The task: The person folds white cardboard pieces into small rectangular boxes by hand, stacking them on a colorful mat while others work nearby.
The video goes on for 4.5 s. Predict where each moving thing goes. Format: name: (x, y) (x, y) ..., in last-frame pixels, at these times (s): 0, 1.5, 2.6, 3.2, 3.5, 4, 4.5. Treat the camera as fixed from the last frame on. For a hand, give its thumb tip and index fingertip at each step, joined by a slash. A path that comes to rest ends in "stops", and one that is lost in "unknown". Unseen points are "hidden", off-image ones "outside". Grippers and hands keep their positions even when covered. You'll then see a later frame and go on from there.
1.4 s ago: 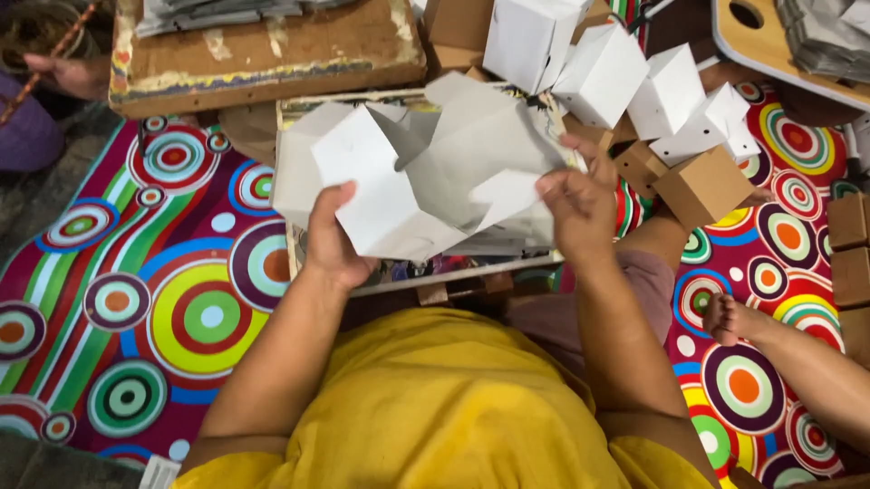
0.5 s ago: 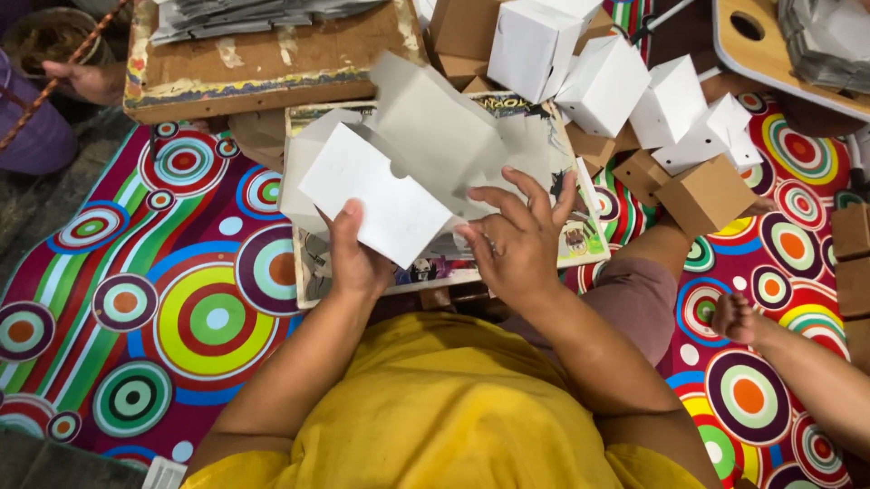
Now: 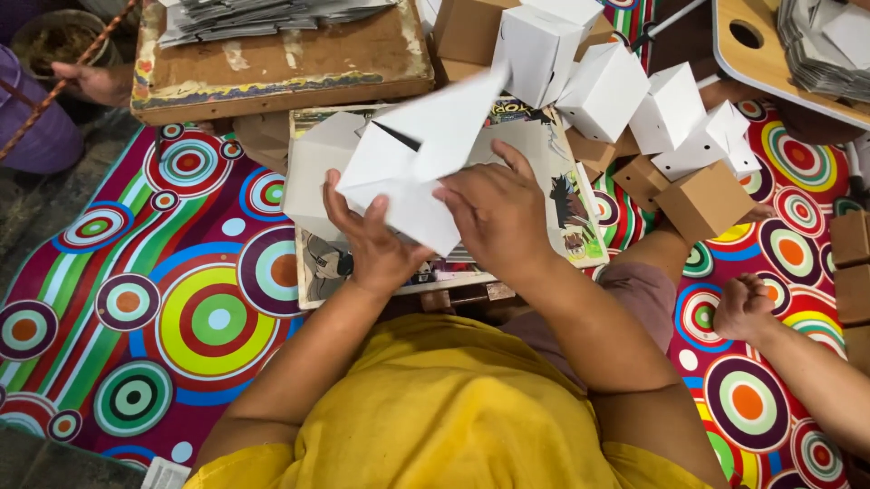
white cardboard box: (415, 163) (419, 174) (407, 166) (369, 172) stops
white cardboard box: hidden (599, 193) (602, 178) (645, 150) (513, 187) (477, 162) (470, 185)
left hand: (455, 236)/(389, 201) (385, 220)/(382, 218) (498, 236)/(474, 192) (489, 196)/(477, 157) (501, 230)/(444, 135) (501, 242)/(458, 143) (486, 236)/(462, 158)
right hand: (440, 191)/(444, 186) (506, 216)/(505, 214) (586, 211)/(615, 196) (706, 162)/(668, 159) (547, 183)/(518, 185) (483, 236)/(544, 152) (503, 215)/(501, 181)

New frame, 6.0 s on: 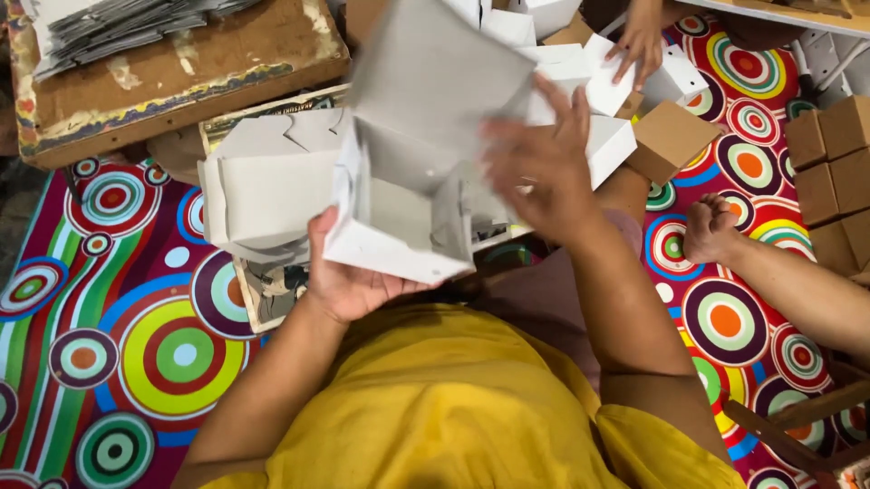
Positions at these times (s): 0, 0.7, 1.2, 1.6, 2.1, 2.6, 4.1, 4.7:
white cardboard box: (415, 177) (378, 186) (304, 172) (342, 145) (351, 151) (382, 139) (186, 182) (186, 182)
white cardboard box: (565, 209) (565, 209) (565, 209) (565, 209) (565, 209) (565, 209) (458, 167) (406, 205)
left hand: (330, 209)/(418, 210) (310, 219)/(398, 206) (368, 223)/(385, 186) (408, 224)/(397, 177) (375, 194)/(379, 200) (321, 200)/(314, 196) (446, 222)/(392, 134) (359, 233)/(365, 139)
right hand: (488, 168)/(493, 180) (447, 228)/(455, 219) (372, 239)/(376, 192) (393, 211)/(395, 210) (472, 155)/(473, 157) (460, 181)/(460, 181) (494, 211)/(514, 150) (453, 185)/(429, 171)

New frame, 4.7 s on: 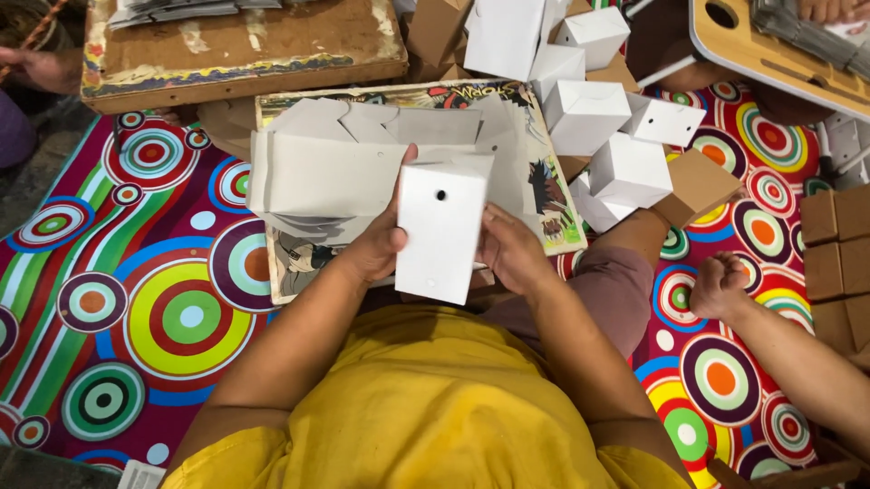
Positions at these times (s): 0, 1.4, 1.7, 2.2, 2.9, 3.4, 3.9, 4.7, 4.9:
white cardboard box: (443, 225) (418, 190) (415, 200) (415, 174) (403, 170) (422, 138) (388, 156) (404, 169) (424, 173)
left hand: (400, 247)/(415, 156) (424, 256)/(339, 133) (376, 206)/(371, 155) (330, 182)/(371, 168) (355, 197)/(353, 151) (452, 241)/(379, 201) (402, 208)/(402, 211) (352, 239)/(357, 219) (374, 173)/(371, 162)
right hand: (488, 214)/(466, 196) (479, 194)/(477, 200) (508, 193)/(503, 190) (439, 243)/(441, 237) (454, 228)/(462, 233) (430, 178)/(422, 165) (444, 216)/(440, 217) (493, 240)/(492, 226) (560, 205)/(520, 211)

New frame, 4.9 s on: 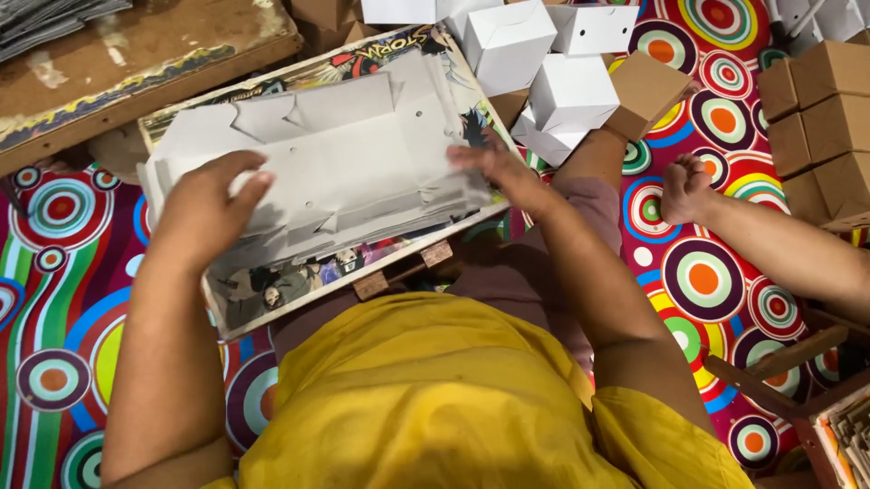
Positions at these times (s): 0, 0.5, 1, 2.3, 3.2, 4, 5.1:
white cardboard box: (326, 160) (298, 164) (124, 186) stops
white cardboard box: (510, 45) (510, 40) (432, 85) (366, 180) (364, 205) (316, 149) (287, 135)
left hand: (267, 176)/(265, 162) (390, 220)/(362, 162) (421, 169)/(330, 64) (375, 242)/(325, 157) (371, 240)/(339, 182) (212, 155)/(261, 151) (245, 212)/(189, 166)
right hand: (487, 155)/(451, 171) (508, 67)/outside (487, 108)/(498, 70) (427, 166)/(410, 159) (424, 191)/(405, 197) (454, 141)/(453, 129) (383, 175)/(382, 137)

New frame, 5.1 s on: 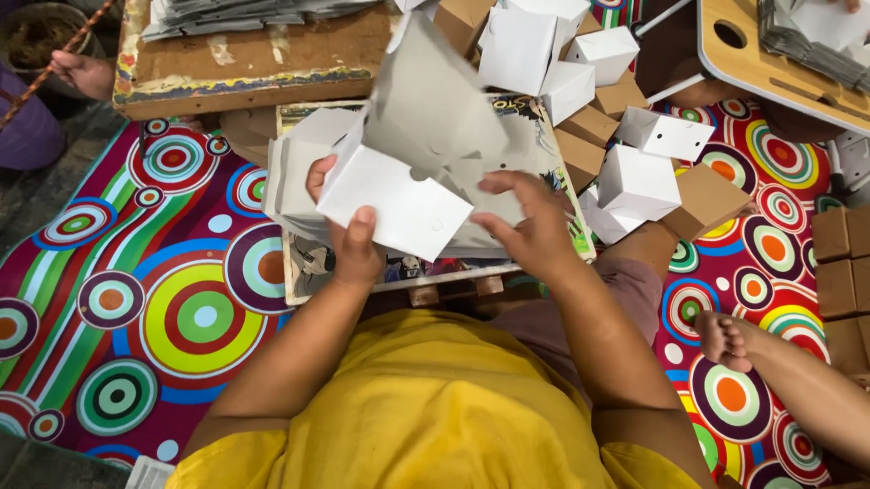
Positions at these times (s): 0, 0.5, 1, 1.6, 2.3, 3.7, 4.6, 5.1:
white cardboard box: (415, 163) (420, 174) (422, 188) (364, 154) (392, 164) (402, 178) (348, 169) (348, 169)
white cardboard box: (639, 183) (639, 183) (639, 183) (639, 183) (639, 183) (644, 176) (552, 184) (511, 187)
left hand: (366, 214)/(328, 166) (365, 208)/(361, 165) (366, 200)/(387, 183) (423, 232)/(336, 203) (410, 216)/(414, 207) (460, 200)/(461, 161) (543, 217)/(498, 124) (485, 222)/(468, 154)
right hand: (472, 216)/(484, 184) (462, 223)/(465, 208) (443, 237)/(456, 214) (497, 184)/(502, 158) (456, 210)/(450, 216) (604, 184)/(637, 173) (574, 245)/(567, 190) (513, 249)/(572, 185)

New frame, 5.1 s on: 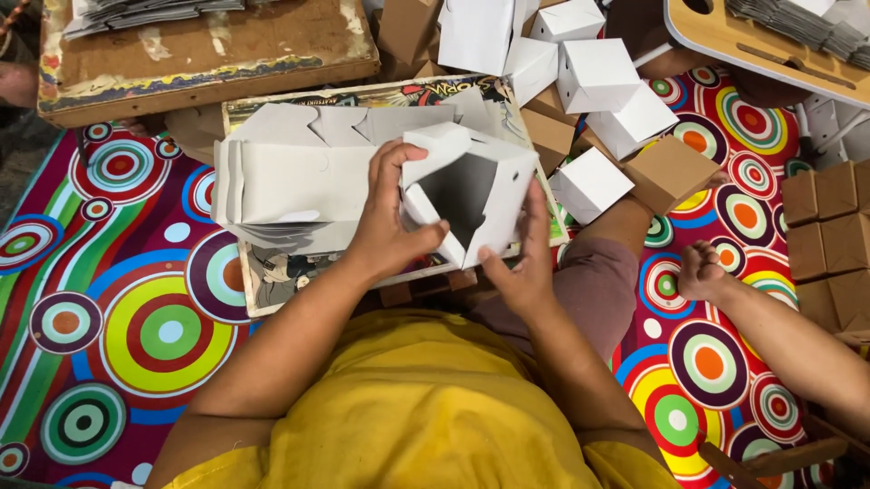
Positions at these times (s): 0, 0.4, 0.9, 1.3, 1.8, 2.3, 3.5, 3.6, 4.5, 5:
white cardboard box: (466, 190) (436, 203) (460, 155) (393, 168) (394, 204) (401, 218) (369, 162) (378, 165) (365, 150) (374, 156)
left hand: (445, 227)/(421, 155) (408, 204)/(403, 151) (425, 186)/(322, 93) (435, 256)/(329, 118) (403, 263)/(392, 163) (395, 251)/(382, 158) (299, 185)/(339, 166) (312, 194)/(346, 170) (398, 217)/(405, 198) (393, 199)/(389, 201)
right hand: (479, 249)/(536, 180) (451, 257)/(464, 250) (511, 191)/(517, 198) (475, 220)/(472, 235) (456, 220)/(456, 213) (511, 196)/(505, 200) (431, 218)/(439, 192) (424, 218)/(430, 221) (420, 223)/(417, 215) (428, 223)/(422, 218)

